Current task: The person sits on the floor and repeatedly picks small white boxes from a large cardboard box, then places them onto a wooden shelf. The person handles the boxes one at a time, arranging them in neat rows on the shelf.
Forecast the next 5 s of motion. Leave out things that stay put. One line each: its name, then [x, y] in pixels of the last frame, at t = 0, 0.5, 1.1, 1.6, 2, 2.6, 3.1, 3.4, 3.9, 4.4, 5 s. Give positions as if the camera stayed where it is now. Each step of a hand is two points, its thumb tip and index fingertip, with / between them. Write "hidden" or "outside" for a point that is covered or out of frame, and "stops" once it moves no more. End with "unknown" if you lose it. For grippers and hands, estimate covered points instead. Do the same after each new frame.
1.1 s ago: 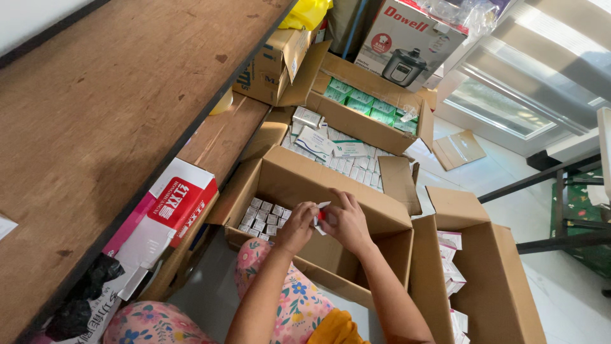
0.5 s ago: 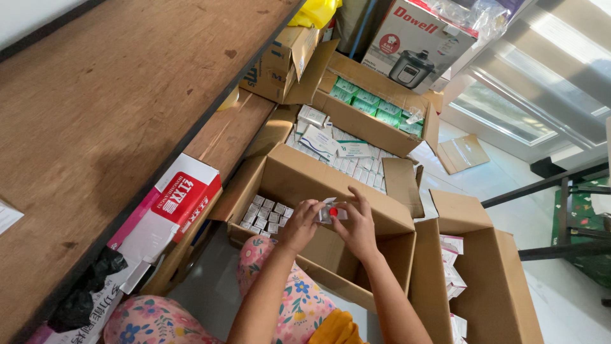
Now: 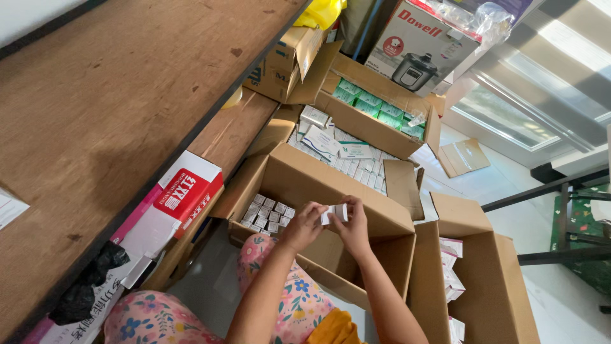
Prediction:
small white medicine box: [330, 215] [324, 211] [322, 212] [323, 206] [188, 170] outside hidden hidden hidden hidden hidden
left hand: [322, 223]/[326, 206] [321, 222]/[319, 198] [325, 222]/[321, 199] [320, 219]/[319, 195] [202, 202]/[155, 170] outside [283, 181]/[281, 158] [293, 190]/[289, 176] [296, 182]/[290, 170] [297, 202]/[293, 191] [296, 193]/[293, 182]
right hand: [331, 214]/[343, 200] [333, 210]/[333, 203] [329, 212]/[329, 203] [322, 222]/[326, 202] [204, 188]/[212, 158] outside [291, 189]/[291, 178] [286, 226]/[286, 224] [277, 230]/[280, 223] [302, 240]/[307, 227] [282, 242]/[281, 232]

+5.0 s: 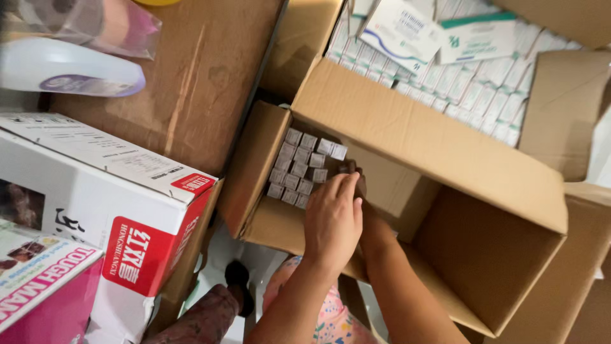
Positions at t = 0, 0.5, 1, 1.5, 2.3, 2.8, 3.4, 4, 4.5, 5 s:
small white medicine box: hidden [393, 199] [418, 274] [404, 272] [413, 313] [410, 315] [415, 325] [417, 314] [399, 307] outside
left hand: [359, 198]/[354, 173] [388, 228]/[383, 185] [395, 283]/[420, 263] [390, 280]/[409, 265] [390, 295]/[387, 294] [380, 304]/[412, 317] [382, 303]/[406, 308] [385, 298]/[398, 301] [388, 296]/[389, 292] [354, 342]/outside
right hand: [342, 184]/[342, 170] [393, 212]/[400, 181] [429, 285]/[431, 251] [432, 263]/[442, 252] outside/[429, 336] [418, 343]/[425, 322] outside [427, 340]/[469, 332] [409, 326]/[423, 319] outside

